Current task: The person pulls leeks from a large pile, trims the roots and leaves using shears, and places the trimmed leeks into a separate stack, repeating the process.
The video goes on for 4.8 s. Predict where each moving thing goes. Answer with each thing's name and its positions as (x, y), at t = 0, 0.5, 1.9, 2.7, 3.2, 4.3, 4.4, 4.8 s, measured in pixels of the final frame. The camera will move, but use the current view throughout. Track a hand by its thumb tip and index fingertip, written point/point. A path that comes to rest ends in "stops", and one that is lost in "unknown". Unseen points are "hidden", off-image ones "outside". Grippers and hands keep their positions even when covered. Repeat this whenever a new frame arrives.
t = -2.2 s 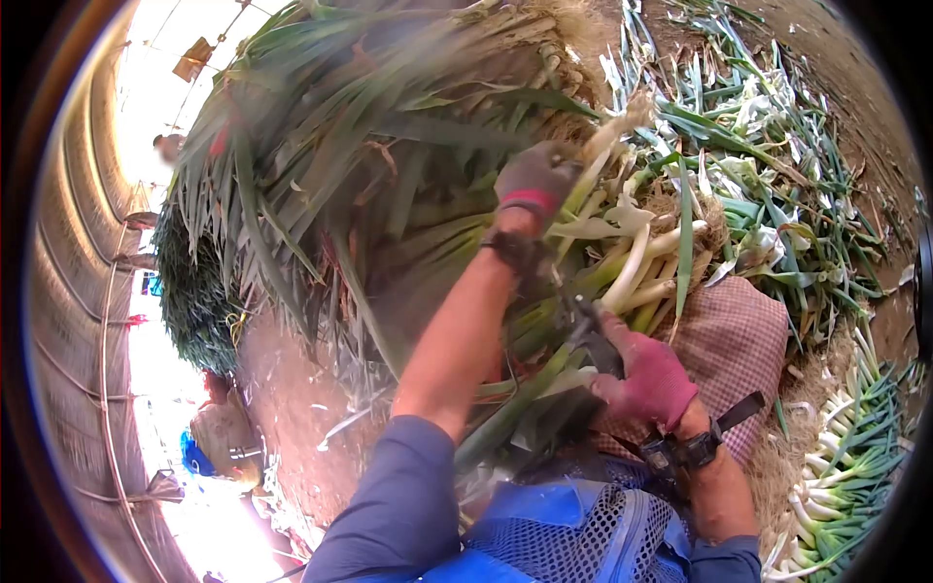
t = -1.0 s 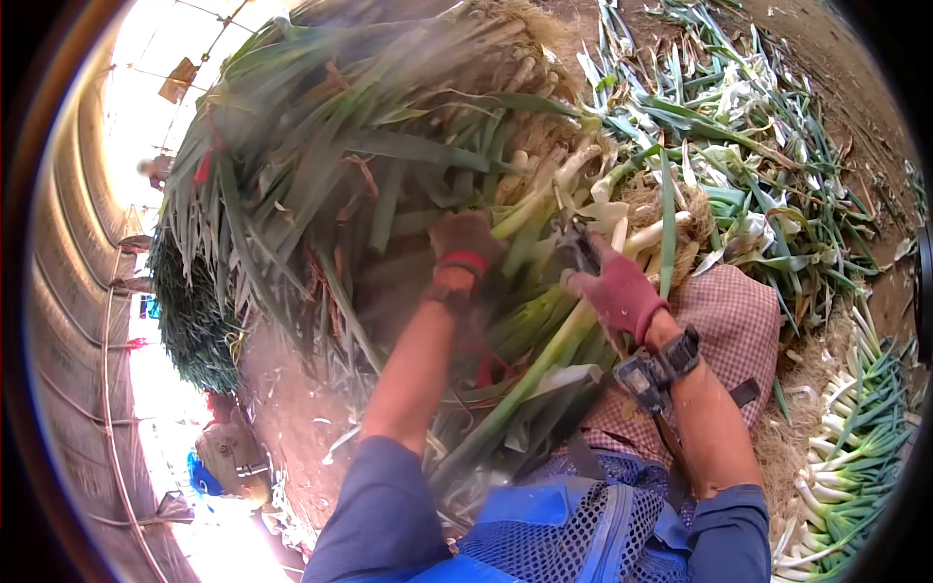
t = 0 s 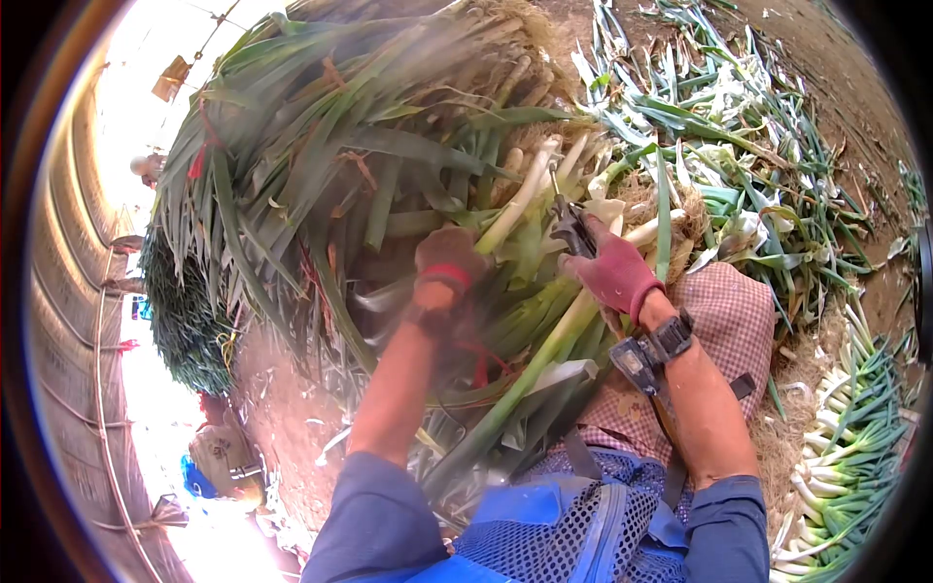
dark trimming shears: (570, 226) (554, 311) (566, 317) (738, 295) hidden hidden hidden hidden
bunch of leeks with white stalks: (485, 245) (471, 248) (454, 221) (526, 315) (572, 282) (527, 286) (533, 290) (558, 291)
left hand: (493, 255)/(475, 236) (482, 255)/(461, 239) (468, 224)/(463, 211) (539, 322)/(518, 298) (598, 309)/(560, 249) (560, 298)/(538, 267) (565, 306)/(544, 274) (592, 311)/(550, 240)
right hand: (569, 254)/(589, 207) (568, 345)/(571, 281) (583, 355)/(577, 287) (723, 343)/(760, 283) (763, 344)/(784, 318) (611, 257)/(604, 264) (617, 252)/(602, 253) (582, 247)/(566, 243)

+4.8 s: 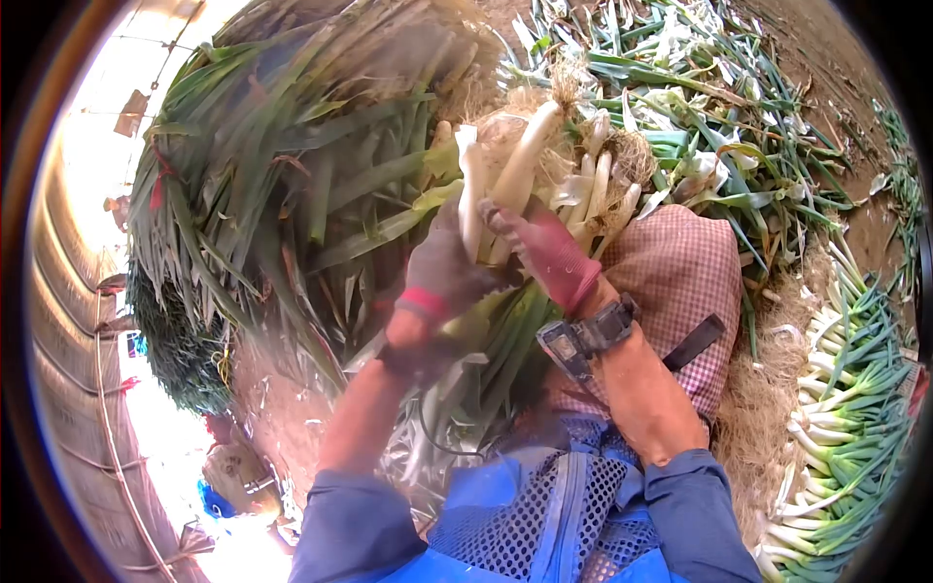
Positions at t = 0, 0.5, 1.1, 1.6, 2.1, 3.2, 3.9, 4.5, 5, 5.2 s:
bunch of leeks with white stalks: (478, 251) (447, 246) (473, 275) (488, 271) (497, 279) (445, 289) (432, 356) (402, 377) (341, 337) (390, 315)
handful of leek skins and leaves: hidden hidden hidden hidden hidden hidden (494, 167) (645, 71) (643, 46) (488, 11)
left hand: (517, 267)/(468, 202) (472, 250)/(446, 200) (500, 296)/(481, 224) (503, 288)/(513, 236) (512, 303)/(518, 249) (481, 286)/(426, 239) (479, 357)/(421, 296) (441, 394)/(395, 346) (375, 342)/(350, 282) (422, 326)/(382, 270)
right hand: (493, 203)/(481, 202) (556, 252)/(547, 241) (530, 261)/(523, 223) (539, 262)/(542, 238) (550, 293)/(538, 275) (472, 304)/(451, 288) (492, 257)/(483, 241) (682, 70)/(673, 73) (714, 13)/(729, 6) (600, 31)/outside

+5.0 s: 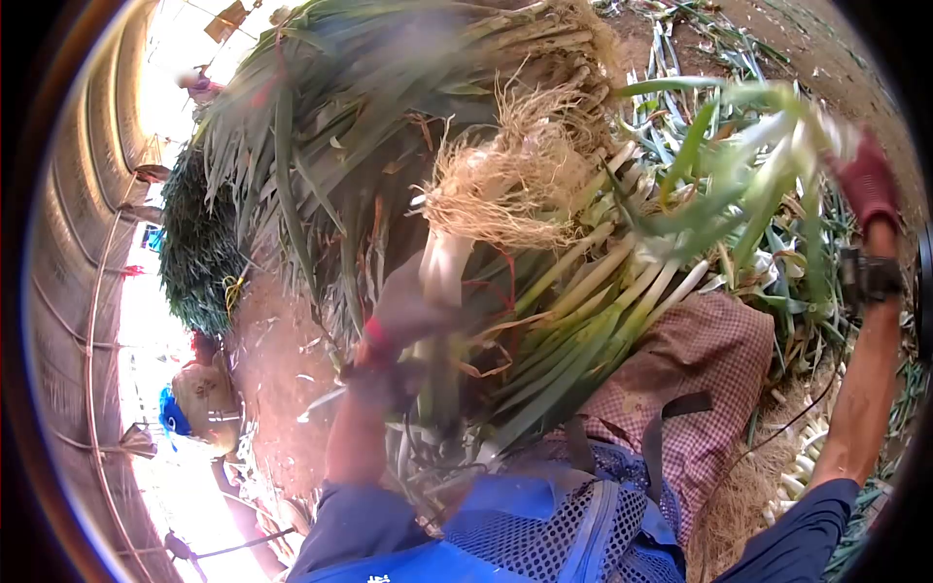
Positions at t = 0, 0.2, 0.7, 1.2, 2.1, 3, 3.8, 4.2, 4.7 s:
bunch of leeks with white stalks: (437, 303) (489, 300) (539, 363) (547, 365) (887, 295) (893, 362) outside hidden outside
handful of leek skins and leaves: (758, 153) (715, 108) hidden hidden hidden hidden hidden hidden hidden
left hand: (474, 320)/(462, 257) (517, 320)/(494, 258) (599, 368)/(587, 321) (597, 376)/(596, 322) (625, 309)/(624, 273) (692, 272)/(682, 274) (654, 261)/(636, 268) (652, 263)/(637, 272) (646, 259)/(634, 260)
right hand: (818, 147)/(829, 143) (773, 161)/(780, 80) (634, 356)/(618, 320) (644, 353)/(635, 321) unknown

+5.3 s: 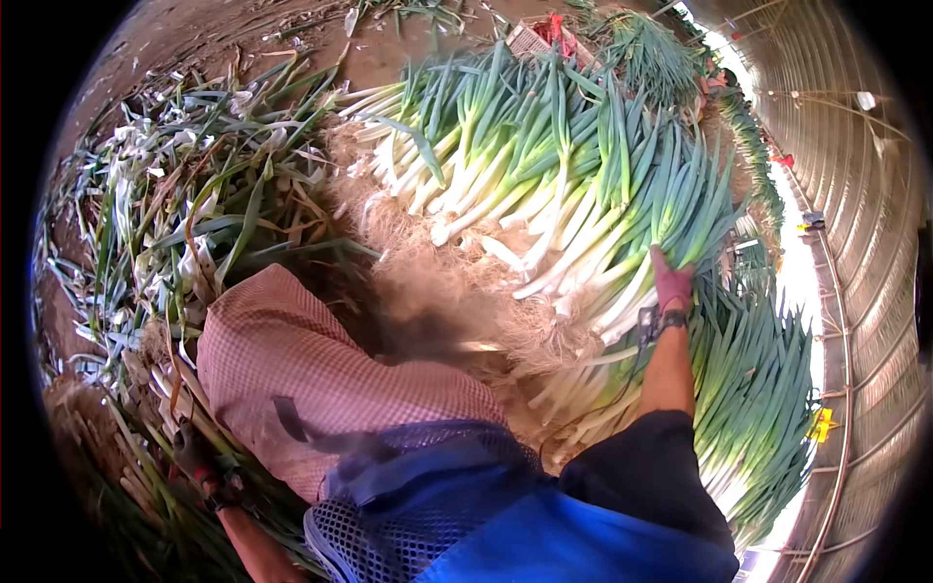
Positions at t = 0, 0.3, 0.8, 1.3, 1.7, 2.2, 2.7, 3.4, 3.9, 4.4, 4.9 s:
bunch of leeks with white stalks: (653, 270) (635, 250) hidden hidden hidden hidden hidden hidden hidden hidden hidden
red tie string: hidden hidden hidden (172, 529) (170, 500) (179, 538) (203, 553) (144, 251) hidden hidden hidden
bunch of leeks with white stalks: hidden hidden hidden (190, 463) (190, 463) (190, 463) (190, 463) (190, 463) (189, 462) (217, 488) (206, 477)
left hand: (181, 416)/(189, 418) (180, 429)/(189, 433) (189, 444)/(187, 443) (219, 507)/(210, 503) (177, 507)/(175, 506) (243, 528)/(242, 521) (279, 566)/(273, 558) (201, 524)/(197, 519) (195, 475)/(196, 480) (245, 524)/(240, 515) (166, 477)/(158, 474)
right hand: (656, 242)/(683, 253) (657, 233)/(680, 253) (660, 245)/(673, 238) (290, 201)/(285, 189) (206, 458)/(198, 449) (216, 520)/(183, 510) (222, 534)/(215, 527) (117, 141)/(116, 132) (206, 462)/(202, 445) (183, 484)/(193, 479) (173, 464)/(177, 464)

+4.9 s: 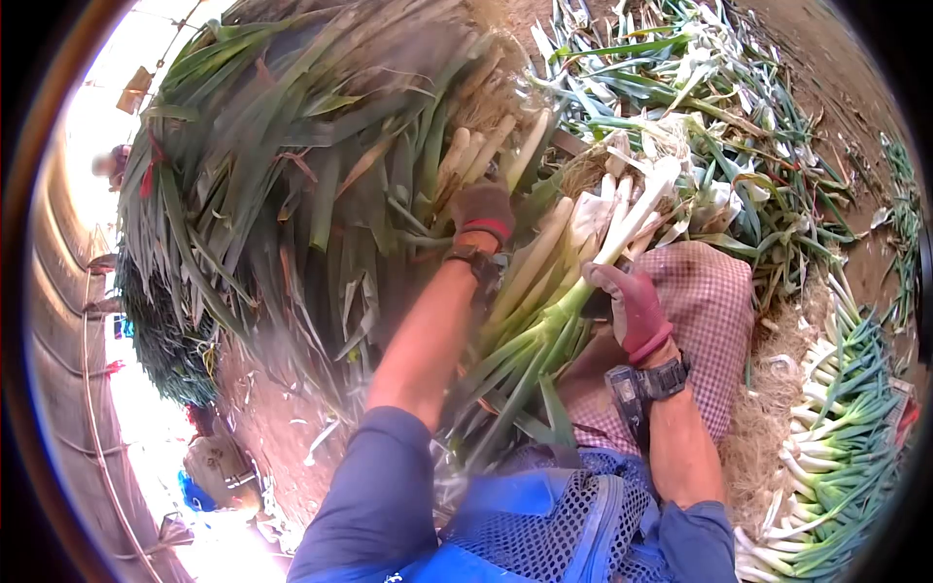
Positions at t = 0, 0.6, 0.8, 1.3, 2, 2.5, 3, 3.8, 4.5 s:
bunch of leeks with white stalks: (571, 299) (494, 303) (494, 298) (458, 270) (488, 283) (458, 305) (435, 322) (490, 324) (448, 310)
left hand: (503, 203)/(498, 190) (507, 295)/(503, 275) (504, 297)/(496, 292) (474, 247)/(481, 241) (511, 271)/(517, 254) (482, 293)/(493, 256) (453, 307)/(460, 270) (545, 321)/(484, 249) (480, 294)/(416, 263)
right hand: (594, 262)/(584, 259) (506, 319)/(509, 312) (579, 254)/(582, 251) (571, 231)/(580, 239) (523, 259)/(510, 249) (562, 240)/(576, 252) (551, 246)/(545, 235) (538, 262)/(506, 237) (448, 292)/(448, 244)

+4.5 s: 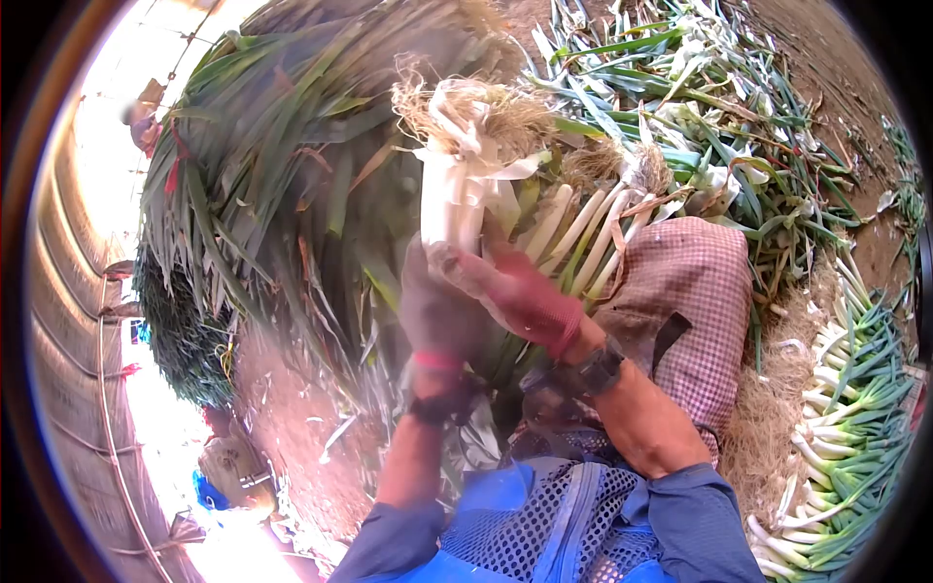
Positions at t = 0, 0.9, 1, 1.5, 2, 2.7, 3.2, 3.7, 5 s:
bunch of leeks with white stalks: (449, 277) (476, 394) (462, 420) (417, 375) (494, 382) (781, 94) (770, 144) hidden (812, 556)
handful of leek skins and leaves: hidden (570, 164) (632, 156) (675, 191) (636, 106) hidden hidden hidden hidden
left hand: (479, 263)/(421, 235) (502, 416)/(467, 355) (484, 438)/(457, 375) (435, 389)/(433, 335) (528, 395)/(544, 329) (503, 253)/(489, 212) (701, 210)/(690, 209) (488, 289)/(488, 267) (549, 269)/(534, 227)
right hand: (442, 245)/(446, 213) (580, 125)/(574, 124) (646, 98)/(642, 99) (723, 163)/(714, 129) (566, 289)/(524, 277) unknown

